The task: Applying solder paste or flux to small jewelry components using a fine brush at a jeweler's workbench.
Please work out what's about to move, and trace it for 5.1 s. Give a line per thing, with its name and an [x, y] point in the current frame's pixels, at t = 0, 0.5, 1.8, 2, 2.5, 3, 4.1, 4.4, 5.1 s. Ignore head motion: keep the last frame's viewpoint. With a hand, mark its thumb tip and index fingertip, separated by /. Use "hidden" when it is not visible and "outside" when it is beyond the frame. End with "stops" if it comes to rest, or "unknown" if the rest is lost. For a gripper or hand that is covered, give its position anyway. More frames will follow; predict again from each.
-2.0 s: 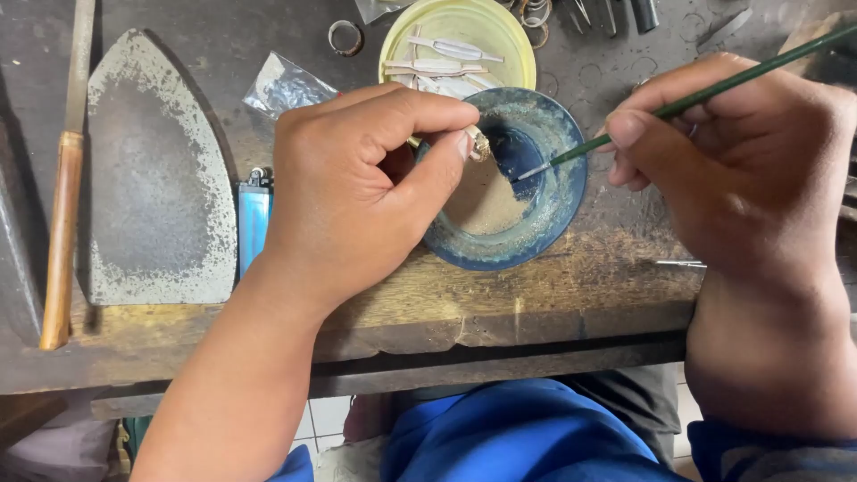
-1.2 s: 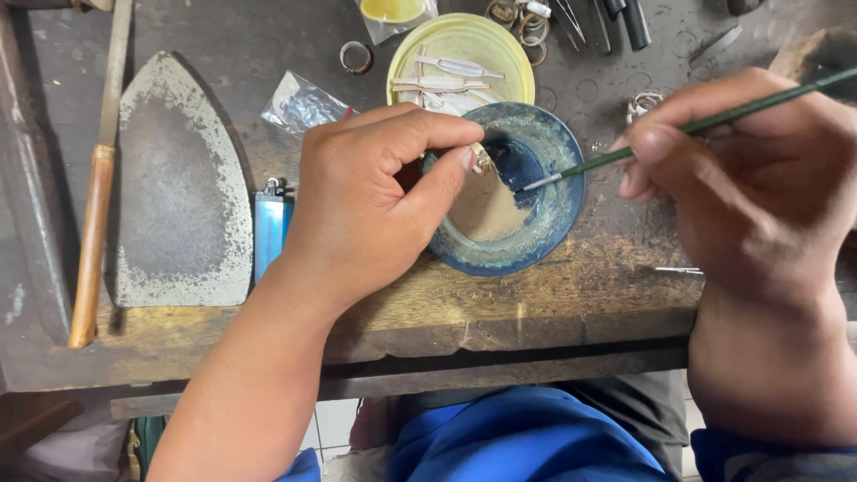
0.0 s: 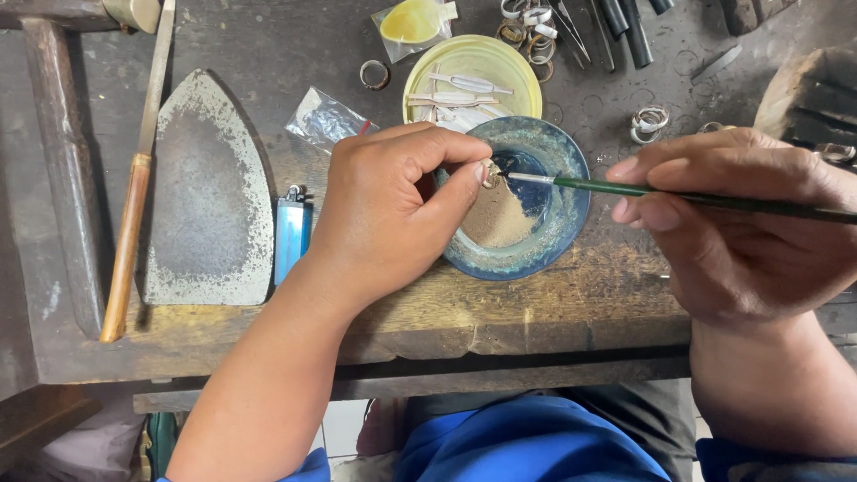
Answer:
fine green-handled brush: [683, 197] [691, 169] [688, 193] [684, 198] [681, 198] [686, 189] [692, 163] [688, 202] [684, 212]
left hand: [476, 166]/[491, 165] [481, 161]/[492, 152] [478, 166]/[492, 162] [476, 168]/[490, 168] [476, 166]/[491, 169] [476, 166]/[492, 168] [473, 174]/[488, 182] stops
right hand: [644, 196]/[670, 171] [684, 176]/[689, 150] [673, 193]/[692, 168] [651, 202]/[673, 168] [646, 193]/[662, 174] [660, 190]/[686, 161] [661, 160]/[663, 159] [665, 208]/[681, 180] [650, 212]/[667, 188]

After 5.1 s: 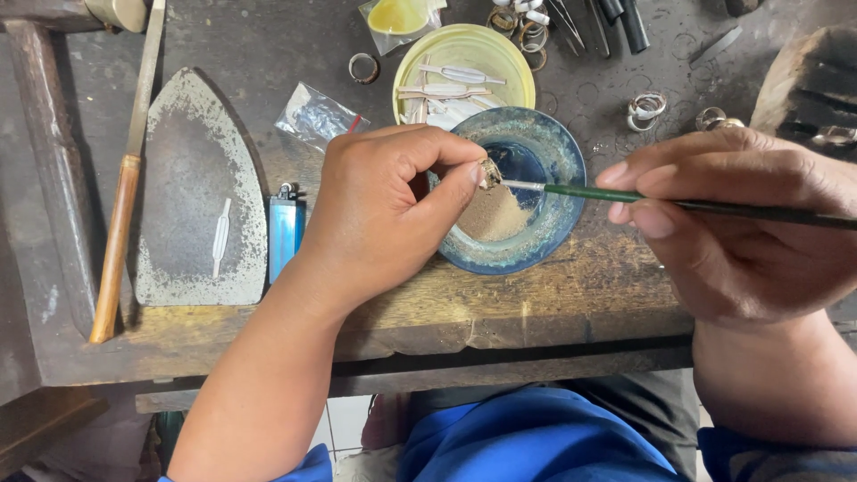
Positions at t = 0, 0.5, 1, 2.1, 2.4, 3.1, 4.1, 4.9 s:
fine green-handled brush: [679, 202] [684, 168] [685, 145] [677, 128] [697, 189] [680, 204] [691, 186] [683, 192]
left hand: [471, 166]/[483, 180] [463, 164]/[473, 182] [466, 171]/[466, 194] [464, 168]/[459, 198] [468, 175]/[463, 200] [469, 177]/[467, 198] [484, 173]/[497, 161] [483, 176]/[501, 164]
right hand: [644, 202]/[662, 177] [638, 171]/[633, 164] [598, 161]/[610, 167] [621, 126]/[629, 135] [670, 186]/[686, 162] [627, 190]/[654, 178] [698, 195]/[713, 163] [677, 196]/[691, 169]

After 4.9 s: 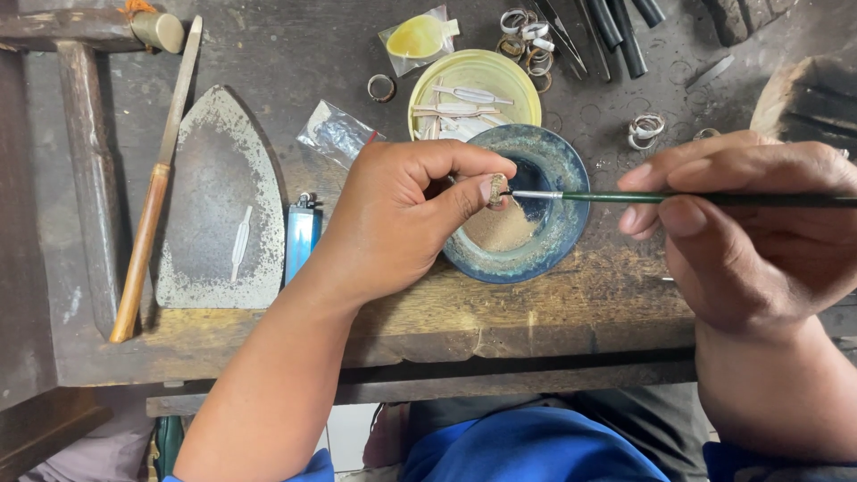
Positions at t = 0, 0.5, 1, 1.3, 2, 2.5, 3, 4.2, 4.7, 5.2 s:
fine green-handled brush: [683, 198] [681, 198] [680, 199] [679, 203] [697, 196] [596, 211] [630, 180] [694, 159] [723, 184] [703, 150]
ornate silver ring: [497, 190] [497, 191] [499, 186] [499, 185] [486, 191] [518, 236] [553, 202] [477, 128] [478, 130] [484, 130]
left hand: [496, 184]/[512, 172] [495, 184]/[511, 172] [493, 179]/[503, 180] [489, 181]/[500, 189] [477, 190]/[477, 208] [508, 233]/[495, 254] [512, 217]/[532, 192] [461, 137]/[466, 136] [463, 137]/[467, 141] [468, 135]/[475, 142]
right hand: [677, 201]/[690, 177] [681, 204]/[699, 176] [672, 204]/[697, 178] [669, 210]/[693, 186] [724, 205]/[716, 178] [550, 238]/[544, 231] [565, 208]/[574, 196] [659, 170]/[642, 152] [742, 186]/[711, 173] [648, 152]/[644, 159]

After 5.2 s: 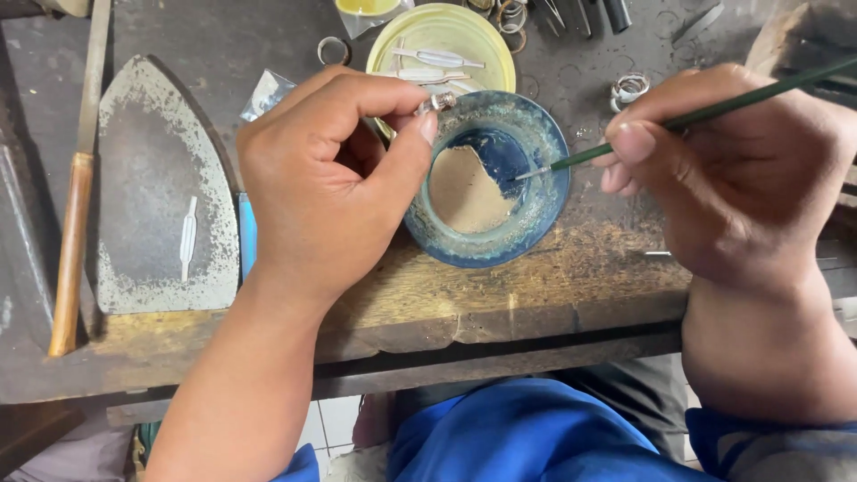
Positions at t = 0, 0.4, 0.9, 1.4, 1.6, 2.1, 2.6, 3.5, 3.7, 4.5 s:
fine green-handled brush: [687, 119] [700, 102] [751, 116] [732, 141] [709, 131] [730, 176] [681, 120] [641, 115] [641, 116] [661, 180]
ornate silver ring: [439, 103] [444, 100] [462, 107] [463, 131] [459, 143] [469, 163] [446, 204] [454, 215] stops
left hand: [421, 110]/[428, 119] [422, 112]/[430, 110] [442, 117]/[445, 102] [443, 132]/[454, 134] [437, 142]/[448, 154] [448, 165]/[458, 178] [429, 206]/[432, 199] [439, 205]/[441, 205] [439, 203]/[442, 203] [442, 213]/[444, 200]
right hand: [626, 123]/[621, 130] [639, 108]/[633, 120] [645, 133]/[640, 131] [652, 154]/[652, 165] [604, 154]/[612, 169] [643, 176]/[648, 164] [713, 111]/[697, 99] [583, 130]/[586, 126] [581, 133]/[589, 129] [621, 187]/[637, 168]

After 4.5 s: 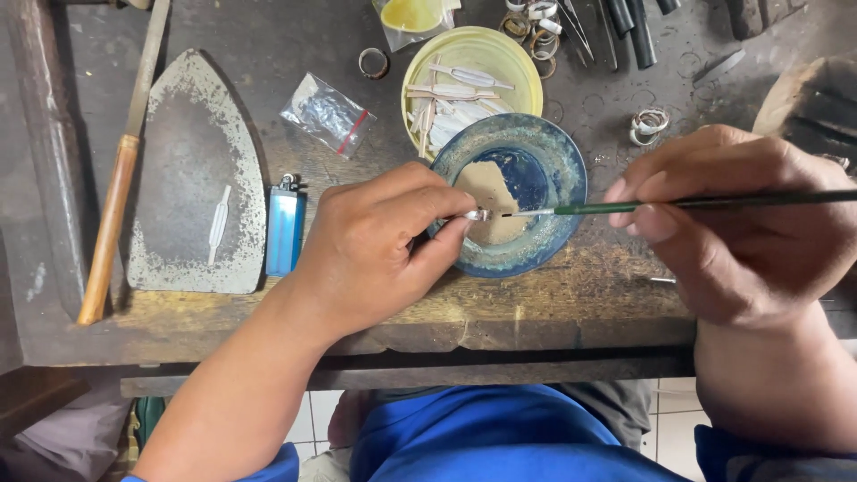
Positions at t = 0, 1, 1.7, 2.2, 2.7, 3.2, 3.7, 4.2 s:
fine green-handled brush: [680, 204] [670, 226] [661, 168] [635, 112] [631, 117] [661, 183] [657, 195] [661, 166]
ornate silver ring: [478, 214] [480, 218] [476, 222] [479, 230] [479, 230] [461, 204] stops
left hand: [466, 216]/[469, 203] [468, 216]/[472, 204] [460, 220]/[470, 212] [467, 222]/[471, 224] [467, 222]/[471, 224] [449, 199]/[454, 189] stops
right hand: [642, 207]/[658, 189] [623, 224]/[633, 207] [601, 192]/[607, 178] [582, 121]/[592, 117] [580, 124]/[586, 120] [655, 192]/[661, 165] [616, 204]/[622, 184] [625, 172]/[627, 157]

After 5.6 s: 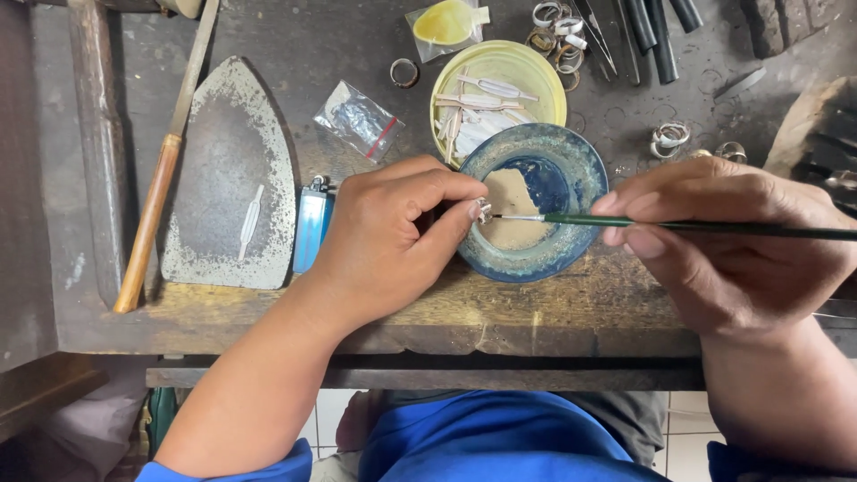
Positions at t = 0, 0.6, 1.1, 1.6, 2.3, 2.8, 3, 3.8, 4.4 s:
fine green-handled brush: [676, 225] [670, 233] [666, 251] [660, 254] [655, 257] [670, 184] [660, 149] [665, 150] [668, 217]
left hand: [475, 201]/[485, 199] [474, 203]/[485, 203] [476, 205]/[487, 209] [469, 219]/[473, 227] [465, 224]/[466, 231] [471, 215]/[476, 222] [467, 209]/[481, 206] [472, 207]/[484, 195] [479, 212]/[489, 202]
right hand: [632, 225]/[635, 205] [630, 231]/[642, 213] [625, 244]/[631, 228] [622, 252]/[630, 230] [620, 255]/[628, 234] [636, 192]/[642, 176] [608, 146]/[608, 151] [600, 151]/[601, 152] [641, 226]/[642, 204]

